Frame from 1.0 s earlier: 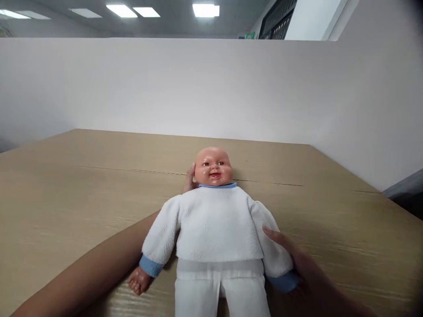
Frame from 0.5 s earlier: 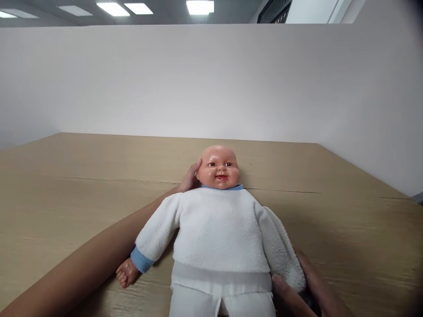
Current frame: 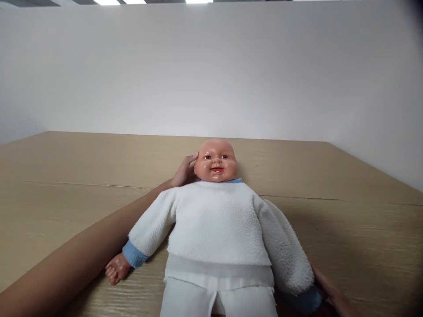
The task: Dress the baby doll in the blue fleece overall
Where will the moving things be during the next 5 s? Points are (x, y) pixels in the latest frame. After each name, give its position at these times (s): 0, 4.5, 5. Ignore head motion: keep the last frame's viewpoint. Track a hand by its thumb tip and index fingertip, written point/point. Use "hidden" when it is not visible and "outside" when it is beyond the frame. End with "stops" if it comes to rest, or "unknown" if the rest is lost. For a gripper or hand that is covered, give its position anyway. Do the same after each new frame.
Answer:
baby doll in white top: (218, 251) outside outside

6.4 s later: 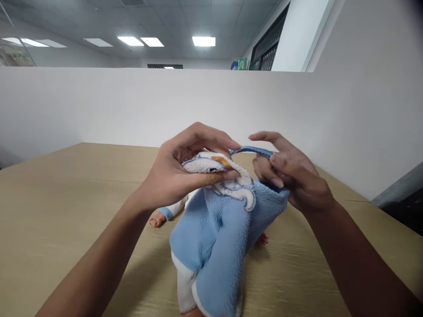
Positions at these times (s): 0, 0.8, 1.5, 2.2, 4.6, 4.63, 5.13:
blue fleece overall: (221, 222) (212, 206) (216, 205) (210, 212) (222, 218) stops
left hand: (239, 179)/(236, 150) (233, 162)/(225, 138) (218, 148)/(211, 156) (227, 165)/(214, 165) (212, 188)/(202, 194) (214, 183)/(204, 193) (214, 204)/(197, 206)
right hand: (269, 154)/(247, 141) (238, 188)/(233, 179) (247, 172)/(226, 172) (222, 192)/(221, 156) (236, 232)/(226, 213) (236, 236)/(228, 219) (257, 256)/(228, 242)

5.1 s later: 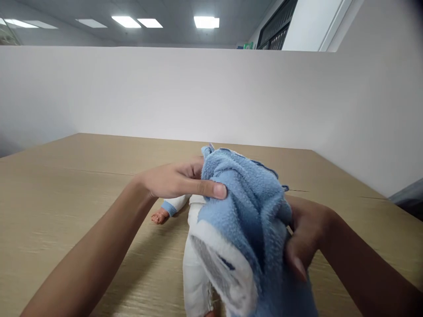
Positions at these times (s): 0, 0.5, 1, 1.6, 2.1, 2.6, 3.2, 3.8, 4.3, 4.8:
blue fleece overall: (246, 225) (258, 213) (274, 229) outside (226, 283) (211, 307) (212, 297) (228, 276) (241, 288) (254, 270)
left hand: (235, 209)/(211, 209) (224, 176)/(215, 192) (251, 171)/(214, 203) outside/(209, 298) (204, 267)/(205, 249) outside/(191, 296) (184, 301)/(181, 266) (184, 268)/(189, 232) (241, 268)/(211, 246) (238, 304)/(248, 276)
right hand: (298, 282)/(247, 251) (265, 209)/(231, 193) (284, 201)/(290, 227) outside (228, 274)/(224, 274) outside/(217, 311) (223, 313)/(208, 284) (245, 285)/(231, 248) (264, 270)/(259, 250) (276, 228)/(254, 222)

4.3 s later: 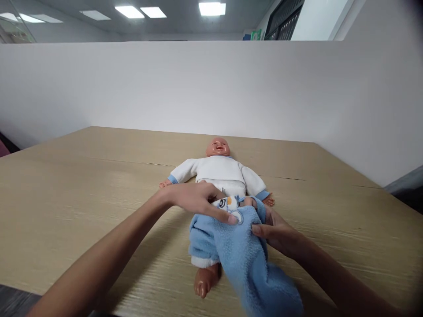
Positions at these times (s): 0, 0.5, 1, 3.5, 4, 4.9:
blue fleece overall: (235, 242) (246, 233) (250, 234) (249, 274) (252, 269) (249, 252)
left hand: (235, 227)/(212, 214) (230, 248)/(241, 236) (237, 251)/(245, 244) (233, 264)/(236, 238) (235, 267)/(238, 230) (240, 259)/(242, 227)
right hand: (253, 228)/(251, 218) (267, 203)/(250, 202) (272, 204)/(252, 212) unknown

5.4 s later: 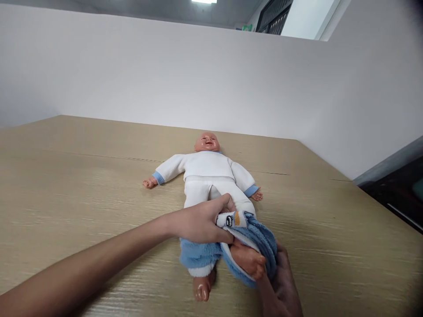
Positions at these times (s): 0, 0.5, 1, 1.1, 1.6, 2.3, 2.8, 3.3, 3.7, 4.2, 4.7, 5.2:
baby doll in white top: (210, 178) (207, 169) stops
blue fleece overall: (235, 242) (229, 239) (213, 220) (212, 224) (205, 217) (205, 209) stops
left hand: (232, 243)/(235, 220) (223, 255)/(222, 228) (195, 197)/(193, 193) (193, 200)/(191, 200) (190, 180)/(187, 185) (195, 168)/(192, 186) (193, 172)/(189, 176) (185, 184)/(185, 183) (186, 195)/(193, 185) (179, 187)/(186, 180) (183, 166)/(179, 177) (180, 168)/(184, 174)
right hand: (257, 257)/(255, 235) (254, 252)/(249, 236) (234, 191)/(235, 195) (232, 200)/(229, 196) (230, 189)/(231, 192) (229, 175)/(226, 179) (228, 177)/(229, 183) (235, 190)/(226, 181) (229, 206)/(223, 186) (233, 180)/(224, 179) (232, 178)/(233, 183) (231, 178)/(226, 181)

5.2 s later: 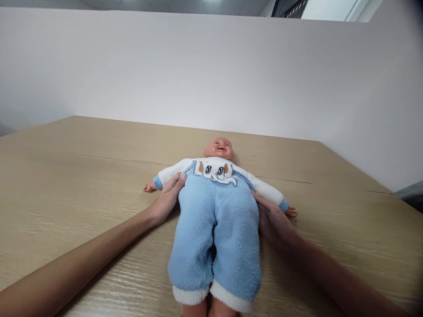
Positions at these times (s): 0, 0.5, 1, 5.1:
left hand: (189, 174)/(192, 180) (192, 173)/(198, 175) (190, 176)/(191, 182) (180, 172)/(182, 170)
right hand: (247, 189)/(240, 190) (249, 187)/(242, 186) (244, 193)/(237, 190) (179, 171)/(177, 170)

